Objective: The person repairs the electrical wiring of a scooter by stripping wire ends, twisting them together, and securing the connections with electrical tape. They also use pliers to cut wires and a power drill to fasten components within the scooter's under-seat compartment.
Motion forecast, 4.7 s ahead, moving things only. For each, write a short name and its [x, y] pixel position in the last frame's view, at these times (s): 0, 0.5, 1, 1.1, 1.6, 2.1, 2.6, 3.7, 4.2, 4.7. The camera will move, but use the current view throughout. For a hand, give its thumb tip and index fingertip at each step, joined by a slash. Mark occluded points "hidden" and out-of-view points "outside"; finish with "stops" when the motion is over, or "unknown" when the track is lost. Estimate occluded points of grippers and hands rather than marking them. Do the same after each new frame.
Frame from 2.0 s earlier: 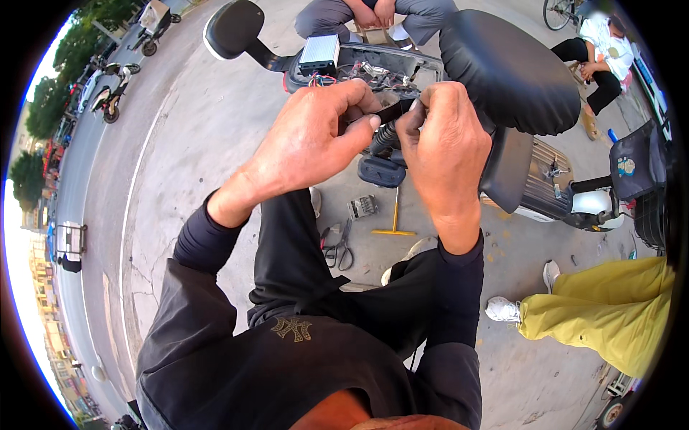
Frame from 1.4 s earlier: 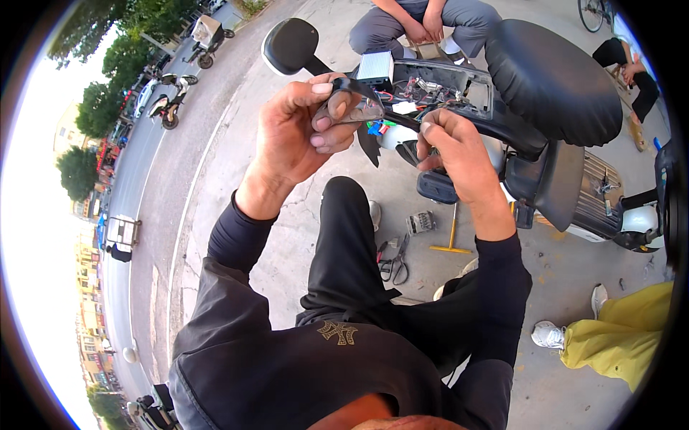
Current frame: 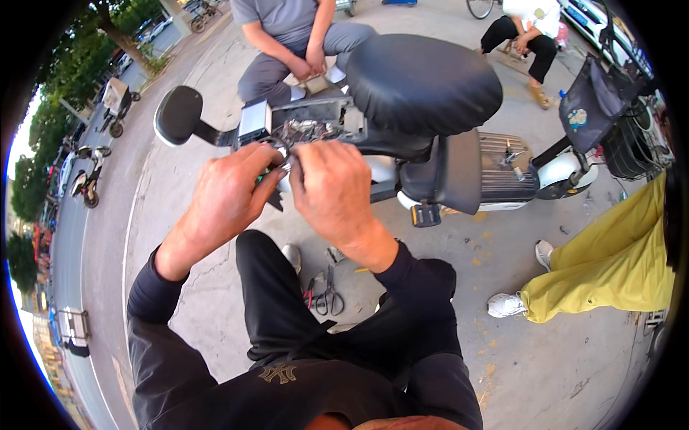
black electrical tape roll: [276, 154] [301, 153] [364, 87] [408, 41] [429, 52] hidden hidden hidden hidden hidden
strip of black tape: hidden hidden [520, 132] [511, 118] [477, 116] [278, 283] [273, 228] [322, 164] [320, 154] hidden
bundle of colored wires with connectors: [282, 154] [282, 154] [282, 154] [282, 154] [282, 154] [282, 154] [282, 154] [289, 159] [287, 148] [295, 142]
left hand: [277, 174]/[274, 163] [283, 194]/[303, 173] [350, 108]/[368, 84] [407, 62]/[415, 45] [412, 60]/[435, 44] [252, 284]/[270, 266] [262, 231]/[257, 227] [316, 173]/[312, 155] [312, 159]/[309, 156] [323, 154]/[317, 147]
right hand: [301, 161]/[303, 156] [335, 169]/[347, 169] [533, 129]/[527, 120] [520, 119]/[514, 109] [471, 114]/[478, 83] [277, 275]/[259, 265] [274, 215]/[271, 207] [327, 157]/[321, 160] [328, 149]/[322, 148] [346, 134]/[334, 136]

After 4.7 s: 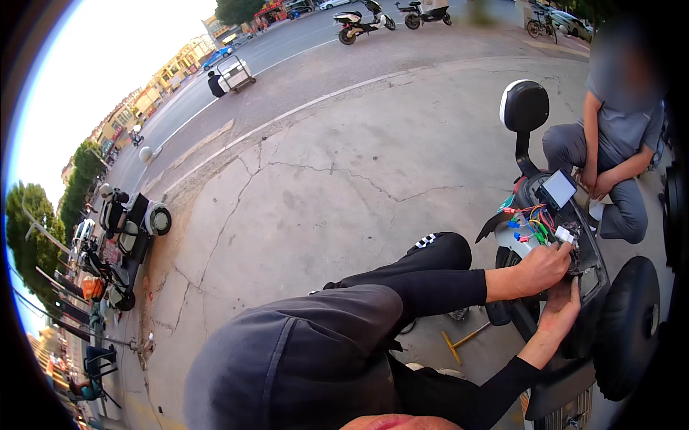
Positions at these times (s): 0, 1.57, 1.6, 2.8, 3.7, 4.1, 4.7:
strip of black tape: hidden [573, 279] [572, 279] [549, 275] [551, 269] stops
right hand: [576, 276]/[569, 266] [578, 283]/[579, 275] [577, 284]/[578, 276] [557, 269]/[551, 268] [556, 264]/[550, 265] [562, 268]/[553, 266] [558, 270]/[548, 271]

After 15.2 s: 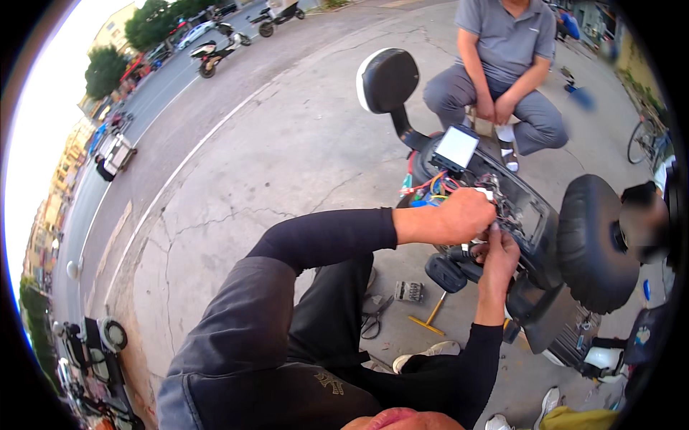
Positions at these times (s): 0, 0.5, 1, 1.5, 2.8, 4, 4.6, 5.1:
bundle of colored wires with connectors: [484, 210] [481, 195] [474, 197] [471, 199] [470, 201] [466, 200] [458, 200] [455, 201]
left hand: [477, 228]/[475, 221] [480, 222]/[474, 219] [469, 228]/[478, 221] [466, 229]/[474, 221] [465, 230]/[474, 223] [465, 229]/[470, 224] [483, 288]/[496, 285] [436, 302]/[438, 286]
right hand: [495, 223]/[484, 229] [495, 217]/[483, 227] [491, 222]/[479, 229] [491, 218]/[476, 227] [488, 221]/[475, 231] [482, 218]/[477, 236] [480, 213]/[478, 225] [477, 214]/[474, 231]

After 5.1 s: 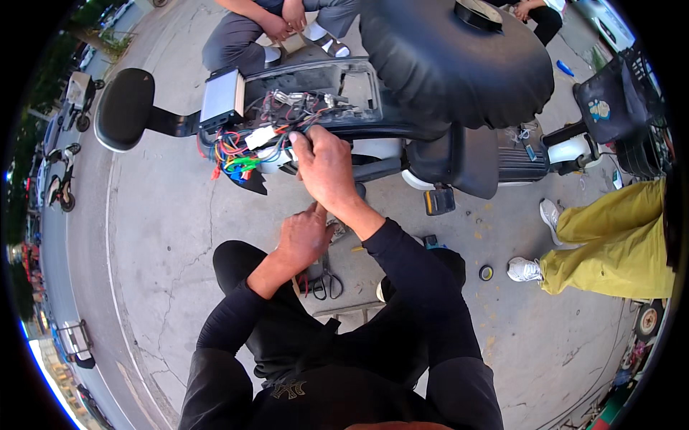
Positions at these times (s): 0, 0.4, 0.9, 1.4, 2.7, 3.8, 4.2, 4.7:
bundle of colored wires with connectors: [262, 142] [282, 136] [291, 136] [286, 139] [284, 139] [289, 126] [280, 121] [297, 119]
left hand: [340, 236]/[331, 220] [342, 272]/[339, 254] [242, 186]/[238, 163] [342, 295]/[339, 278] [294, 196]/[337, 211] [360, 290]/[361, 285] [333, 268]/[330, 261] [341, 301]/[342, 296]
right hand: [294, 133]/[307, 150] [307, 127]/[319, 150] [314, 131]/[324, 152] [310, 132]/[322, 152] [310, 133]/[323, 152] [317, 125]/[322, 145] [312, 117]/[312, 137] [328, 119]/[323, 136]

